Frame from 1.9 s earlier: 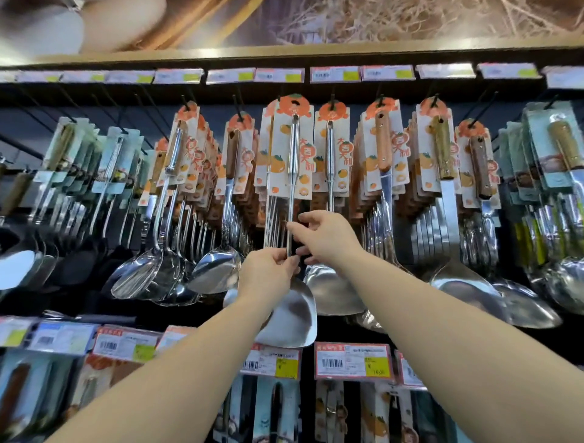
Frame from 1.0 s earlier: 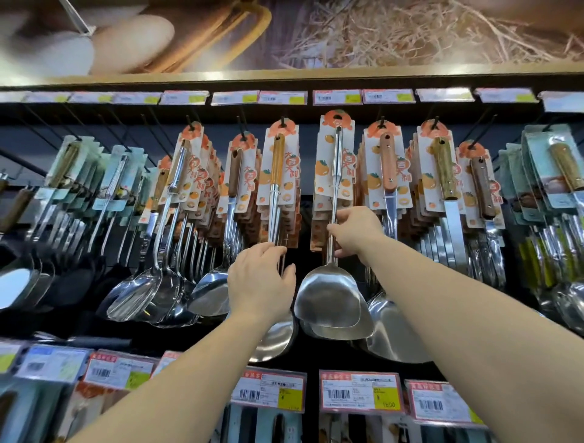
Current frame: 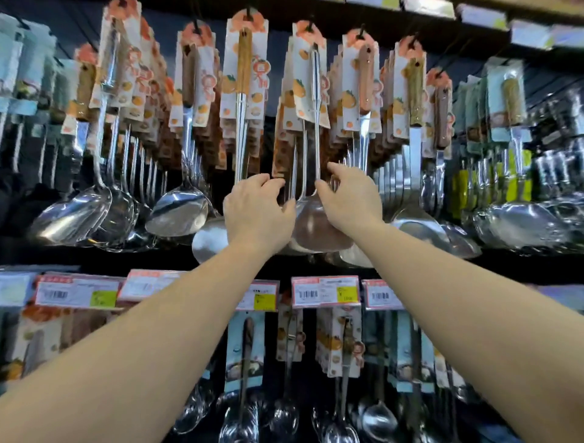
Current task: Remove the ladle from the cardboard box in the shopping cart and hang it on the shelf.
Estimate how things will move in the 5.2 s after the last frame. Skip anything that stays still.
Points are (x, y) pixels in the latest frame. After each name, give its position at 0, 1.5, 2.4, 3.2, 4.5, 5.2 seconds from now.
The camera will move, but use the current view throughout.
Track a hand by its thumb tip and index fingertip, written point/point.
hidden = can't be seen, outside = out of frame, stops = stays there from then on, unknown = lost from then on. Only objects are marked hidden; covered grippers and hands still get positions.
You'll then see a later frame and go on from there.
left hand: (291, 196)/(280, 178) outside outside outside outside outside

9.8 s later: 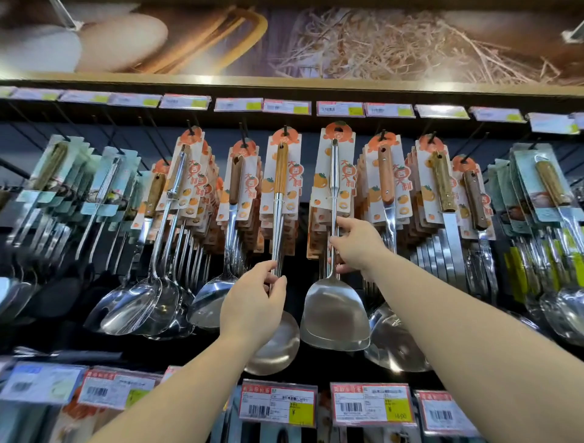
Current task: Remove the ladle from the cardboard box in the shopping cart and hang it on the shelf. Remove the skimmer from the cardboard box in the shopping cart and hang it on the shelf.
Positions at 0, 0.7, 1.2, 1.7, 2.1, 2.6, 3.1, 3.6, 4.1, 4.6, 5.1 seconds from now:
left hand: (282, 273)/(278, 256) (293, 281)/(285, 260) (310, 307)/(300, 286) (323, 325)/(318, 316) (342, 334)/(333, 317) outside unknown
right hand: (332, 239)/(332, 215) (334, 249)/(337, 226) (347, 297)/(352, 278) (357, 326)/(365, 295) (378, 347)/(381, 314) outside unknown

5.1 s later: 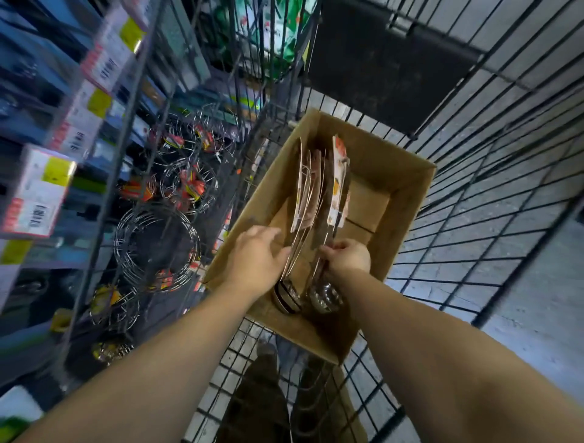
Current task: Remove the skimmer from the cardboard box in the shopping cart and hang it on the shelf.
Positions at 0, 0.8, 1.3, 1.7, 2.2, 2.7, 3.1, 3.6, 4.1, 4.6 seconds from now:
small steel skimmer with orange card: (330, 228) (309, 206) (270, 204) (279, 188) hidden hidden hidden hidden hidden hidden
small steel skimmer with orange card: (336, 234) (336, 234) (327, 234) (375, 281) hidden hidden hidden hidden hidden hidden
left hand: (289, 246)/(278, 227) (293, 254)/(289, 255) (261, 258)/(252, 263) (264, 259)/(249, 263) unknown
right hand: (320, 245)/(326, 245) (326, 213)/(322, 222) (307, 267)/(309, 263) (327, 251)/(336, 247) unknown

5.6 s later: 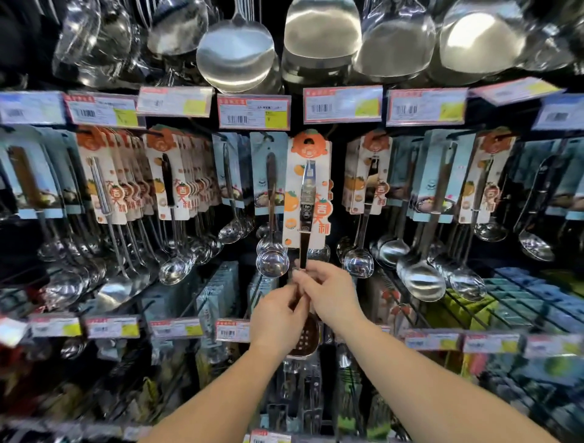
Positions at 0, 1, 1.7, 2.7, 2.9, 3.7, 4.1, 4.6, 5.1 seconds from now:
small steel skimmer with orange card: (305, 242) (323, 233) (333, 224) (328, 211) stops
left hand: (305, 291)/(306, 296) (301, 277)/(303, 276) (287, 272)/(280, 261) (297, 272)/(292, 260) (306, 281)/(302, 269) outside unknown
right hand: (295, 273)/(293, 271) (312, 261)/(307, 260) (322, 253)/(319, 259) (321, 248)/(334, 232) (335, 266)/(345, 251) outside unknown

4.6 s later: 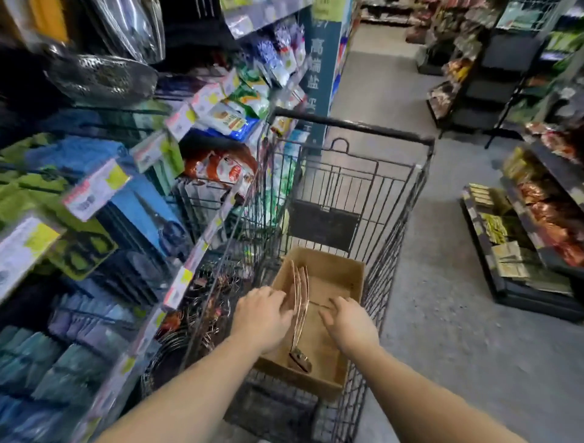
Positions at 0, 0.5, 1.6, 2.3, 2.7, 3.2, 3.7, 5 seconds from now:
small steel skimmer with orange card: (302, 318) (302, 318) (306, 283) (276, 288) (285, 257) (170, 362) hidden hidden
small steel skimmer with orange card: (298, 316) (298, 316) hidden (309, 311) (324, 269) (266, 321) hidden hidden
left hand: (296, 305)/(286, 288) (286, 319)/(280, 309) (290, 312)/(291, 315) (278, 319)/(272, 321) (285, 287)/(277, 288) (203, 439)/(180, 398) unknown
right hand: (320, 307)/(329, 296) (308, 327)/(310, 328) (302, 291)/(298, 296) (302, 331)/(303, 332) (310, 295)/(314, 294) (265, 388)/(263, 341) unknown

